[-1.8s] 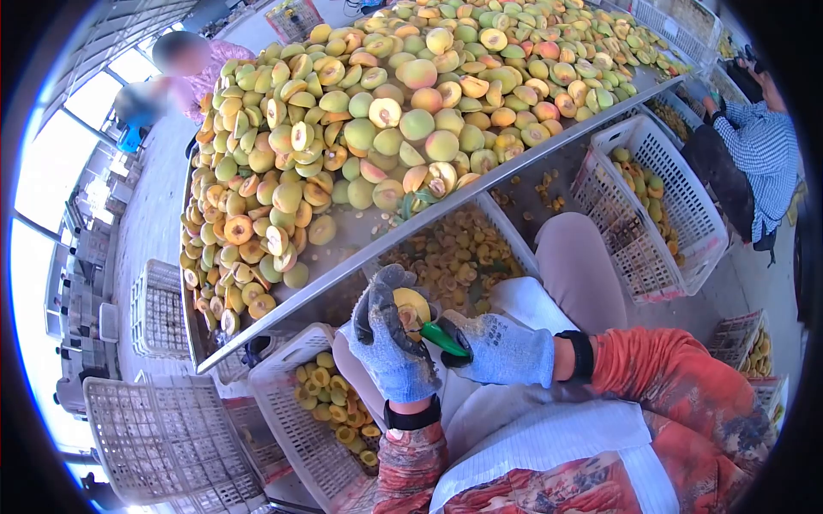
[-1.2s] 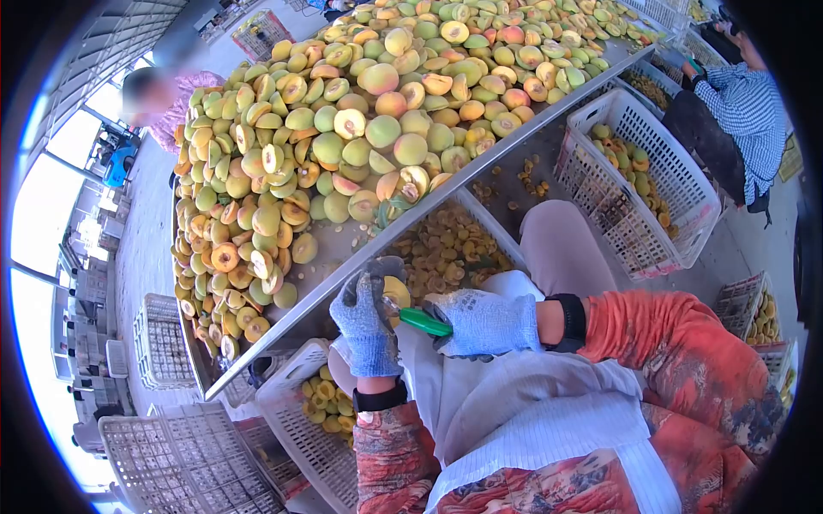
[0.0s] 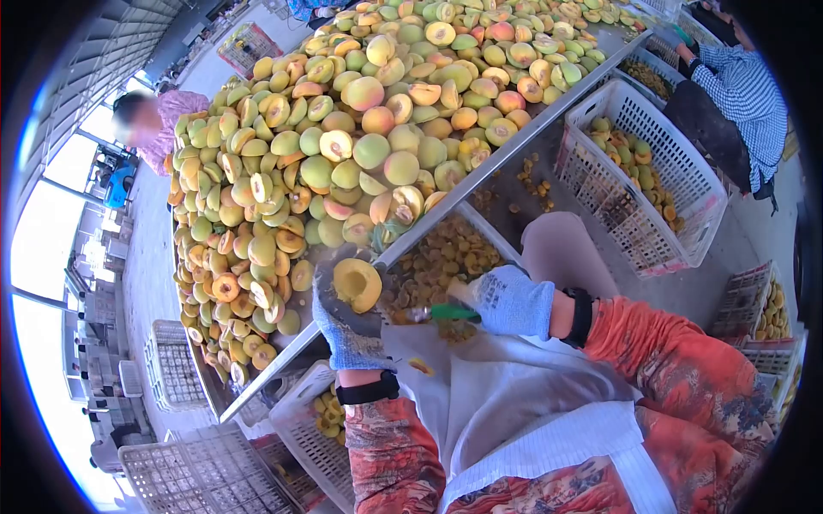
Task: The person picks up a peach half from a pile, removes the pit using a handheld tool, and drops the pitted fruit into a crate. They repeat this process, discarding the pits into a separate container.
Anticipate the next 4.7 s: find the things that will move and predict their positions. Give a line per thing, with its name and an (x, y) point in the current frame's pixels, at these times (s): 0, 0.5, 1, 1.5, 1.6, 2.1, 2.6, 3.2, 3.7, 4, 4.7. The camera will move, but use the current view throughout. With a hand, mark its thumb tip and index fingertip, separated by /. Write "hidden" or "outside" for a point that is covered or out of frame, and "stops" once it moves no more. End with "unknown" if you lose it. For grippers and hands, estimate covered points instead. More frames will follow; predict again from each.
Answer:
green-handled pitting tool: (440, 311) (411, 281) (401, 345) (422, 300) (422, 299) (441, 276) (381, 353) (393, 383) (399, 372) (400, 372) (408, 347)
yellow peach half: (356, 284) (407, 318) (379, 329) hidden hidden hidden hidden hidden hidden hidden hidden
yellow peach half: hidden hidden hidden hidden hidden (303, 252) (349, 350) (370, 382) (375, 372) (377, 363) (384, 322)
left hand: (327, 266)/(347, 249) (395, 302)/(397, 279) (345, 318)/(366, 296) (286, 328)/(282, 320) (289, 279)/(291, 273) (298, 255)/(294, 241) (358, 345)/(345, 326) (328, 376)/(341, 352) (337, 360)/(356, 338) (338, 355)/(353, 332) (340, 313)/(364, 285)
right hand: (459, 324)/(457, 295) (425, 309)/(421, 276) (424, 365)/(412, 333) (436, 320)/(437, 297) (435, 320)/(436, 298) (456, 299)/(452, 268) (408, 375)/(393, 336) (411, 403)/(415, 374) (417, 391)/(415, 375) (408, 397)/(419, 387) (421, 332)/(415, 372)

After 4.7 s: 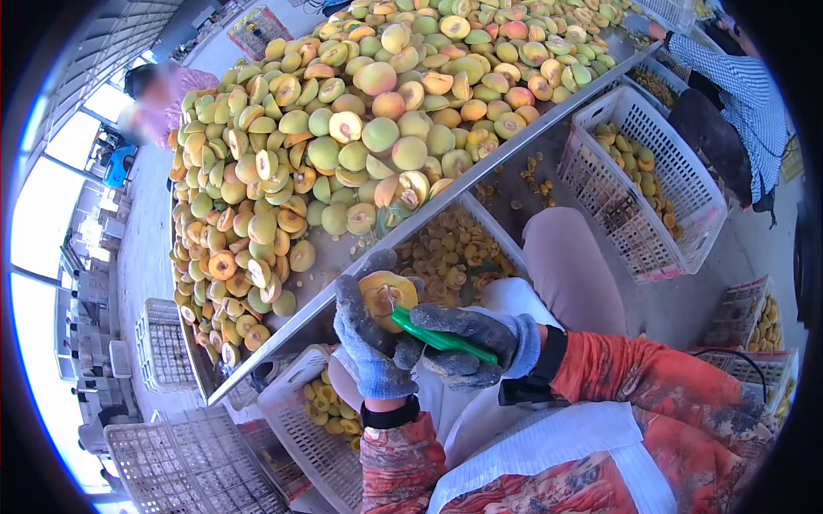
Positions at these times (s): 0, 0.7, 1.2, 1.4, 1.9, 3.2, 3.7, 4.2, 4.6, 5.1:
green-handled pitting tool: (411, 325) (454, 250) (435, 277) (386, 315) (399, 352) (411, 342) (409, 324) (420, 280) (422, 262) (387, 332)
yellow-green peach half: (361, 218) (365, 207) (295, 266) (334, 304) (372, 351) (388, 336) (394, 298) (355, 261) (410, 278) (367, 313)
peach pit: hidden hidden hidden (335, 304) (368, 351) hidden hidden (392, 261) hidden hidden
left hand: (344, 287)/(369, 262) (369, 210)/(341, 197) (287, 267)/(291, 250) (302, 299)/(326, 268) (348, 326)/(370, 309) (368, 299)/(377, 289) (383, 261)/(395, 262) (336, 240)/(357, 225) (371, 254)/(399, 236) (337, 298)/(352, 284)
right hand: (426, 309)/(418, 351) (462, 265)/(464, 276) (443, 300)/(446, 279) (407, 340)/(403, 299) (416, 376)/(424, 344) (445, 363)/(429, 339) (421, 370)/(416, 344) (437, 308)/(414, 300) (423, 280)/(422, 258) (407, 352)/(405, 315)

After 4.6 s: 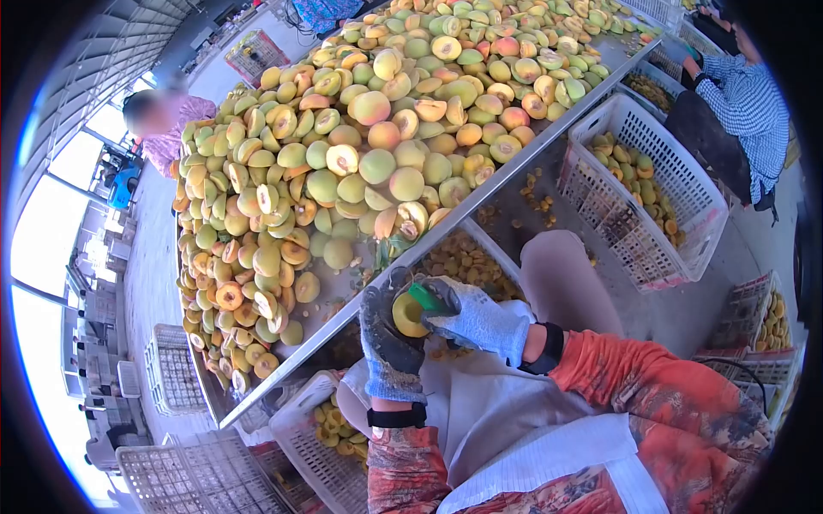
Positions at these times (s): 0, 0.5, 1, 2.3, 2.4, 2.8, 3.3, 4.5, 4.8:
green-handled pitting tool: (422, 297) (390, 365) (425, 298) (398, 379) (396, 392) (415, 368) (411, 351) (422, 323) (441, 297)
yellow-green peach half: (410, 314) (371, 347) hidden hidden hidden hidden hidden hidden hidden
large green-skinned peach half: (339, 253) (339, 253) (339, 253) (363, 373) (364, 379) (378, 368) (381, 339) (327, 363) hidden
peach pit with yellow flesh: hidden hidden hidden (364, 377) (365, 385) (383, 372) (381, 342) (393, 307) (418, 288)
left hand: (371, 292)/(398, 272) (341, 335)/(355, 320) (331, 255)/(314, 238) (327, 392)/(317, 338) (338, 410)/(308, 335) (336, 395)/(325, 312) (347, 337)/(346, 305) (298, 353)/(312, 334) (285, 361)/(277, 350)
right hand: (423, 314)/(421, 292) (410, 384)/(406, 348) (433, 319)/(442, 296) (414, 403)/(415, 376) (411, 426)/(400, 397) (437, 381)/(421, 377) (420, 379)/(428, 341) (436, 361)/(417, 349) (452, 318)/(456, 284)

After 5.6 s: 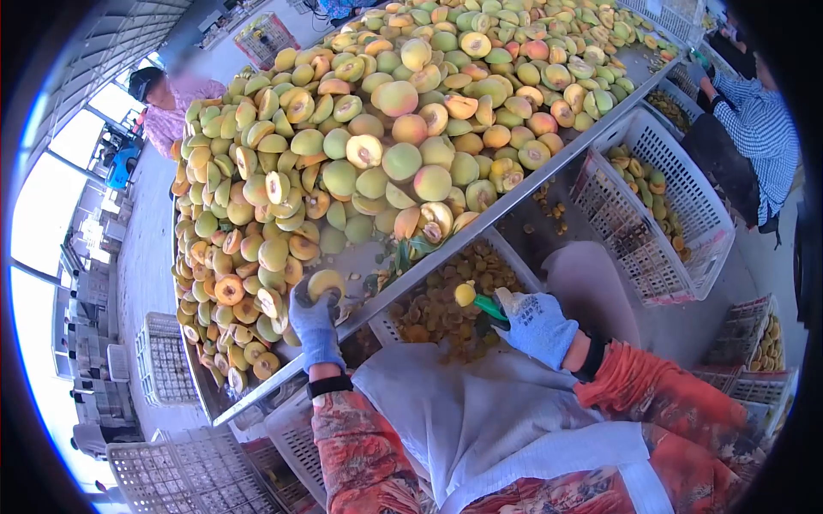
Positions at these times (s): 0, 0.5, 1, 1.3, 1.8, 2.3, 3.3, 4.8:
green-handled pitting tool: (485, 305) (468, 323) (465, 327) (461, 325) (445, 382) (444, 392) (458, 391) (474, 306)
small yellow peach half: (325, 285) (382, 322) (427, 344) (394, 357) (421, 378) (417, 375) (440, 373) (408, 353)
peach pit with yellow flesh: (464, 294) (448, 313) hidden hidden hidden hidden hidden hidden
peach pit with yellow flesh: hidden hidden hidden (393, 359) (416, 379) (414, 383) hidden (458, 294)
left hand: (331, 293)/(314, 279) (387, 326)/(378, 314) (425, 344)/(417, 322) (368, 346)/(388, 326) (386, 361)/(398, 343) (392, 378)/(384, 350) (419, 349)/(429, 347) (373, 340)/(405, 319)
right hand: (497, 328)/(501, 297) (484, 355)/(484, 322) (495, 328)/(475, 306) (477, 349)/(478, 313) (461, 404)/(458, 369) (451, 409)/(449, 416) (481, 425)/(475, 401) (485, 327)/(487, 291)

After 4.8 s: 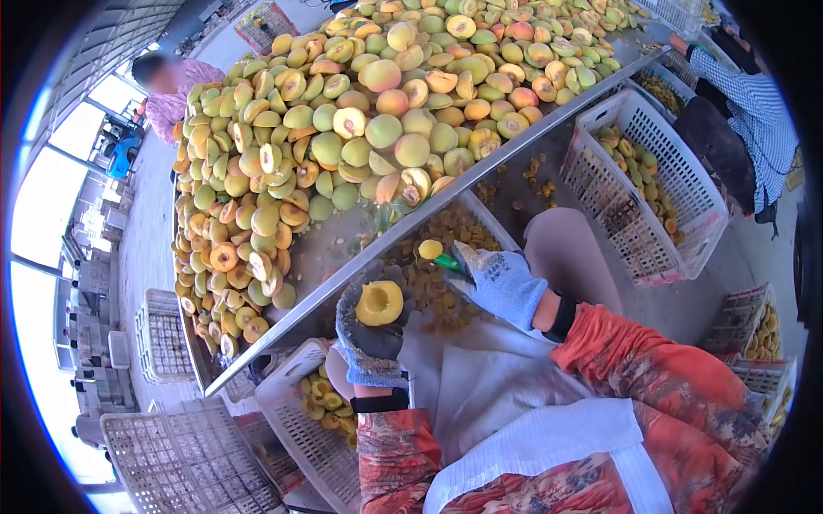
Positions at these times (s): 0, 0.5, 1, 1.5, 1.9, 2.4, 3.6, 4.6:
green-handled pitting tool: (446, 262) (438, 265) (416, 328) (427, 296) (433, 258) (361, 291) (406, 332) (405, 317)
small yellow peach half: (379, 303) (387, 304) (396, 313) hidden hidden hidden hidden hidden
orange peach half: hidden hidden hidden hidden hidden (336, 289) (369, 333) (368, 314)
left hand: (346, 288)/(378, 270) (360, 285)/(388, 268) (360, 290)/(383, 273) (298, 342)/(296, 326) (276, 222)/(256, 197) (306, 281)/(331, 264) (328, 342)/(354, 290) (360, 319)/(355, 284)
right hand: (457, 282)/(460, 248) (450, 291)/(454, 263) (447, 341)/(431, 314) (441, 318)/(439, 289) (448, 277)/(447, 245) (377, 312)/(377, 277) (420, 356)/(432, 330) (415, 333)/(415, 340)

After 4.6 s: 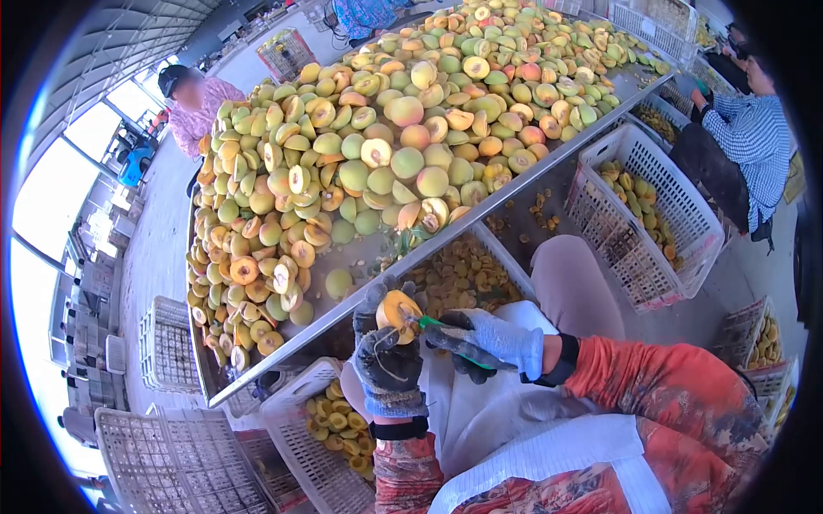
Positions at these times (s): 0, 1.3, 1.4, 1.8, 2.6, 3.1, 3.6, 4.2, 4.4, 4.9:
green-handled pitting tool: (430, 324) (426, 346) (422, 348) (413, 328) (416, 337) (425, 321) (442, 272) (458, 293) (456, 289) (402, 326)
orange peach half: (399, 317) (392, 321) (391, 326) (365, 308) (396, 313) (408, 295) (312, 351) hidden hidden hidden
orange peach half: hidden hidden hidden hidden hidden hidden hidden hidden (291, 265) (376, 328)
left hand: (392, 321)/(387, 292) (388, 314)/(376, 301) (379, 314)/(373, 299) (364, 301)/(348, 295) (375, 294)/(381, 285) (383, 272)/(397, 261) (295, 339)/(298, 326) (287, 276)/(263, 269) (307, 277)/(288, 265) (349, 317)/(370, 304)
right hand: (439, 337)/(438, 347) (436, 381)/(422, 346) (436, 388)/(415, 354) (422, 361)/(404, 334) (431, 361)/(427, 331) (434, 359)/(422, 341) (446, 301)/(448, 273) (462, 311)/(467, 291) (461, 309)/(466, 292) (432, 332)/(412, 302)

